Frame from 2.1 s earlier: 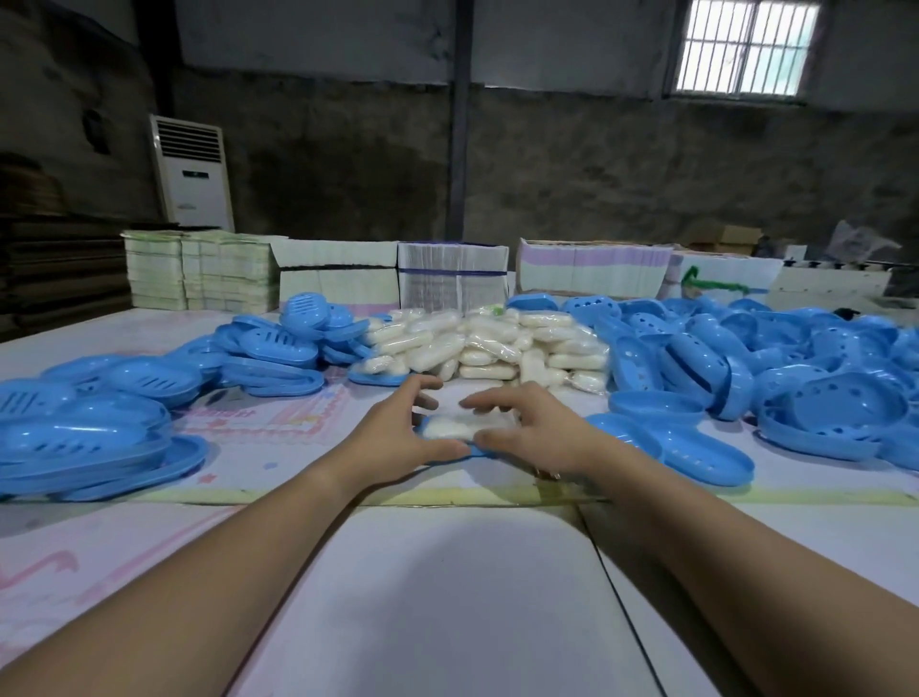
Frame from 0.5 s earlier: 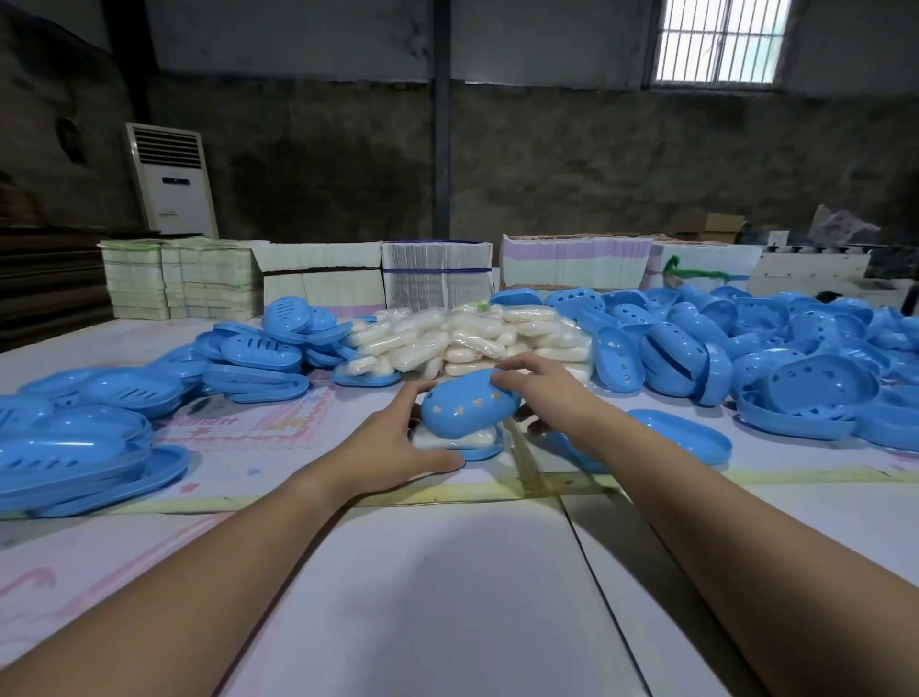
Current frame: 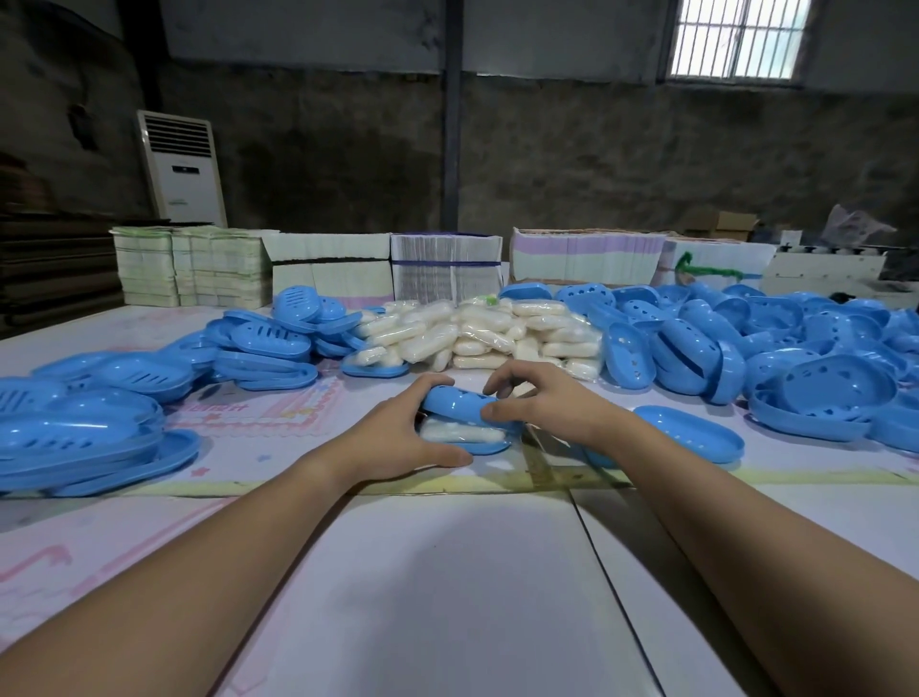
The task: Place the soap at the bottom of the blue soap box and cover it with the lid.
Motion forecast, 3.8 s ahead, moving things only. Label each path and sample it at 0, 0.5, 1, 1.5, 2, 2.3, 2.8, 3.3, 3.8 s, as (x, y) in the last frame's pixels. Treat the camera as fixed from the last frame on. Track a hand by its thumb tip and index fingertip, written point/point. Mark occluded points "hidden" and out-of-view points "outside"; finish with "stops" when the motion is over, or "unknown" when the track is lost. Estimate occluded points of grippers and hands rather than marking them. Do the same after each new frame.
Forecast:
blue slotted soap box base: (481, 447) (482, 451) (429, 400) (446, 398) (453, 404) (456, 404) (452, 396) (455, 392) (454, 384)
wrapped white soap bar: (459, 431) (459, 431) (440, 394) hidden hidden hidden hidden hidden hidden
blue perforated soap box lid: (467, 407) (472, 411) (469, 398) (468, 394) (473, 399) (474, 398) (471, 391) (471, 387) (470, 378)
left hand: (472, 457)/(461, 381) (468, 458)/(468, 386) (461, 428)/(434, 351) (456, 410)/(446, 374) (466, 403)/(453, 374) (471, 403)/(455, 371) (462, 394)/(452, 360) (466, 387)/(464, 375) (462, 376)/(464, 370)
right hand: (479, 412)/(484, 396) (472, 421)/(457, 382) (465, 417)/(465, 357) (463, 410)/(465, 348) (470, 409)/(464, 352) (471, 410)/(464, 353) (464, 402)/(462, 351) (466, 397)/(465, 351) (463, 391)/(466, 341)

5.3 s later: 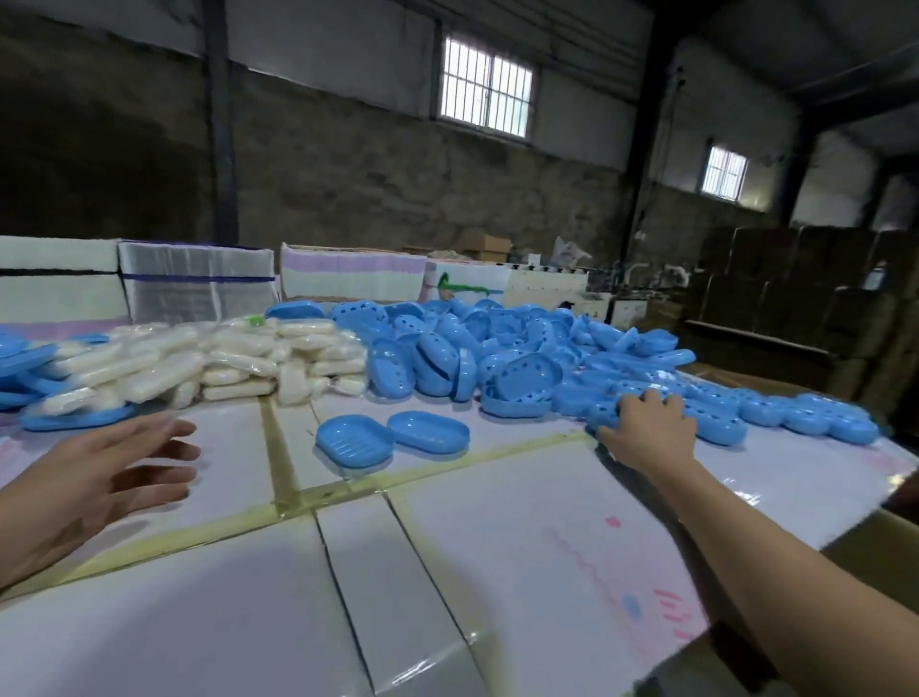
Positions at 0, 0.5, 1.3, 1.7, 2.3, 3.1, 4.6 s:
blue perforated soap box lid: (606, 417) (638, 420) hidden hidden hidden hidden hidden
blue slotted soap box base: outside outside outside outside outside (135, 477) (121, 472)
wrapped white soap bar: (293, 381) (293, 381) (293, 381) (293, 381) (293, 381) (293, 381) (242, 414)
left hand: (152, 429)/(175, 434) (150, 431)/(175, 437) (71, 442)/(83, 429) outside outside (93, 494)/(150, 489) (180, 494)/(152, 436)
right hand: (598, 424)/(625, 408) (492, 410)/(489, 394) (157, 484)/(134, 492) (134, 510)/(109, 523) (129, 511)/(107, 522) (236, 447)/(227, 434) (261, 386)/(255, 382)

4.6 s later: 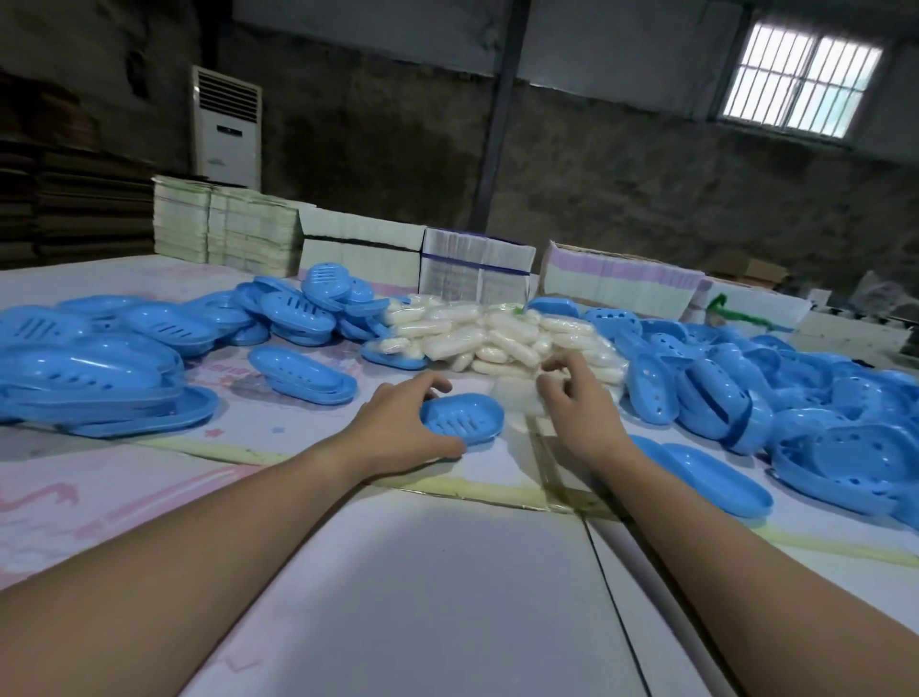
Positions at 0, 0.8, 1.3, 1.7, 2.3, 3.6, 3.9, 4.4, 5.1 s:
blue slotted soap box base: (462, 418) (475, 446) (479, 445) (486, 454) (494, 453) (451, 414) (456, 409) (463, 412) (464, 419)
wrapped white soap bar: (520, 394) (456, 427) (452, 426) (479, 436) (479, 436) hidden hidden hidden hidden
blue perforated soap box lid: (652, 389) (652, 389) (652, 389) (653, 378) (615, 393) (485, 413) stops
left hand: (468, 449)/(454, 391) (480, 456)/(462, 397) (472, 453)/(468, 397) (480, 458)/(493, 413) (485, 457)/(492, 415) (477, 442)/(458, 371) (473, 440)/(459, 374) (482, 422)/(480, 359) (479, 399)/(483, 365)
right hand: (544, 373)/(539, 369) (472, 402)/(473, 416) (464, 426)/(466, 416) (605, 413)/(614, 394) (612, 399)/(599, 378) (482, 439)/(476, 372) (476, 440)/(474, 367) (477, 436)/(475, 364) (476, 422)/(471, 363)

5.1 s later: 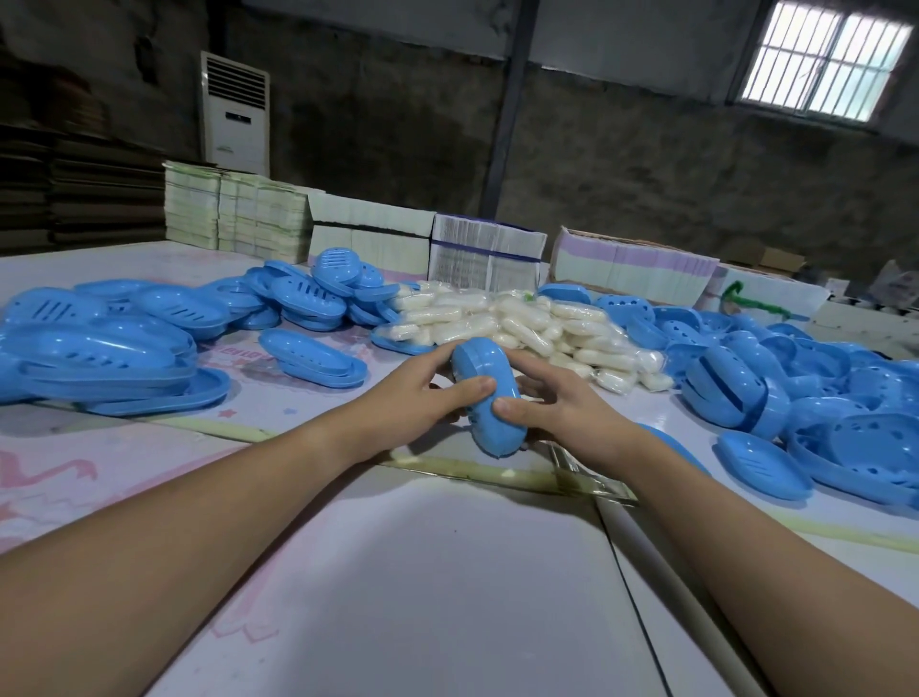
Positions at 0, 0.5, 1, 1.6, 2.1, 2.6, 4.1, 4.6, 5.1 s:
blue slotted soap box base: (477, 401) (476, 400) (479, 402) (464, 373) (477, 389) (497, 378) hidden hidden hidden
blue perforated soap box lid: (498, 394) (498, 392) (502, 395) (486, 363) (481, 356) (520, 406) hidden hidden hidden
blue slotted soap box base: (310, 355) (310, 355) (310, 355) (310, 355) (310, 355) (310, 355) (310, 355) (310, 355) (268, 343)
left hand: (490, 382)/(495, 349) (489, 379)/(495, 351) (496, 387)/(504, 356) (459, 343)/(468, 355) (468, 386)/(461, 360) (495, 414)/(492, 357) (449, 450)/(447, 429) (454, 424)/(465, 419) (358, 369)/(339, 350)
right hand: (488, 406)/(483, 347) (490, 407)/(490, 342) (486, 409)/(483, 350) (473, 407)/(474, 346) (498, 388)/(491, 360) (507, 386)/(485, 356) (812, 429)/(812, 419) (442, 392)/(449, 397) (458, 422)/(448, 417)

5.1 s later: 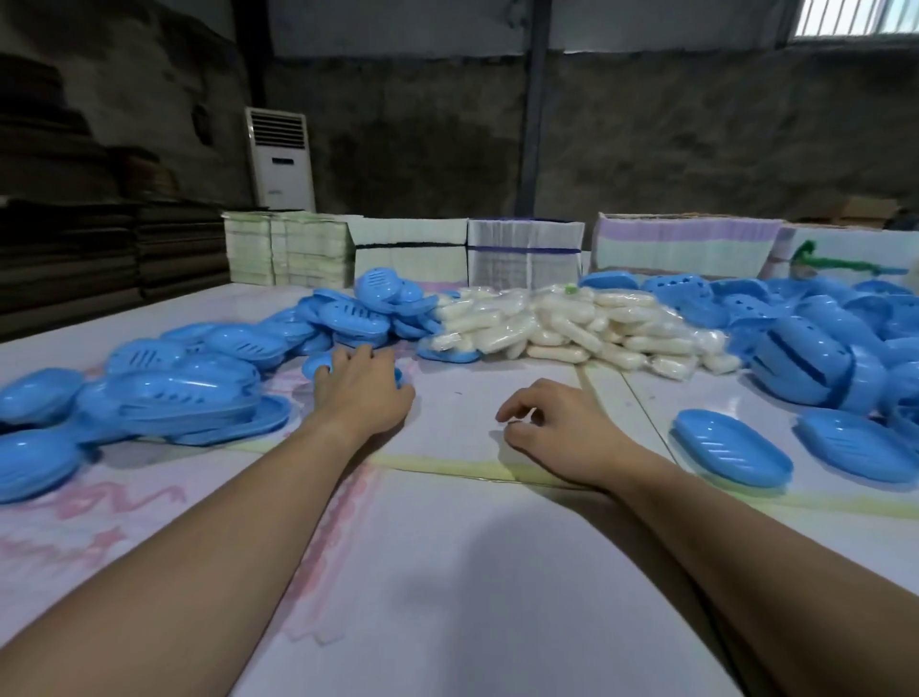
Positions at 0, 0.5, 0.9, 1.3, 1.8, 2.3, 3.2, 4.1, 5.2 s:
blue slotted soap box base: (319, 366) (325, 358) (459, 379) (498, 395) (511, 417) (510, 415) (516, 413) (565, 442) (573, 442)
wrapped white soap bar: (620, 356) (620, 356) (620, 356) (620, 356) hidden hidden (541, 368) (548, 423) (548, 423)
left hand: (404, 382)/(386, 365) (382, 379)/(392, 375) (466, 371)/(484, 372) (508, 421)/(502, 418) (508, 412)/(493, 429) (523, 430)/(521, 399) (515, 438)/(501, 393) (545, 449)/(525, 394) (540, 451)/(530, 414)
right hand: (504, 425)/(494, 421) (509, 424)/(497, 420) (525, 411)/(511, 408) (559, 397)/(565, 371) (557, 369)/(563, 346) (567, 370)/(584, 326) (543, 329)/(551, 303) (618, 353)/(614, 326) (805, 341)/(824, 345)

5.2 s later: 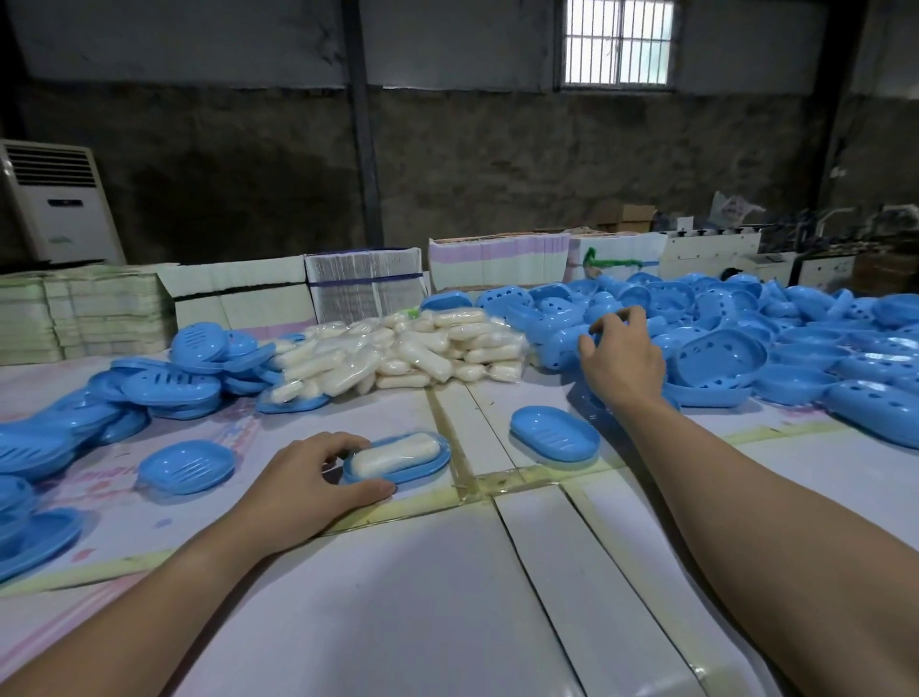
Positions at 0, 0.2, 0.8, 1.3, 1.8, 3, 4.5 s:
blue slotted soap box base: (408, 471) (407, 473) (413, 470) (352, 471) (361, 443) (370, 439) hidden
blue perforated soap box lid: (592, 345) (561, 338) (399, 423) (402, 451) (395, 433) (402, 434) hidden
left hand: (390, 484)/(377, 449) (391, 485)/(376, 447) (392, 483)/(371, 425) (392, 490)/(367, 415) (385, 461)/(355, 398) (389, 452)/(378, 390) (382, 488)/(381, 470)
right hand: (588, 333)/(602, 333) (556, 352)/(563, 327) (421, 396)/(418, 377) (405, 476)/(381, 419) (394, 452)/(382, 391) (387, 467)/(369, 390) (723, 382)/(719, 369)

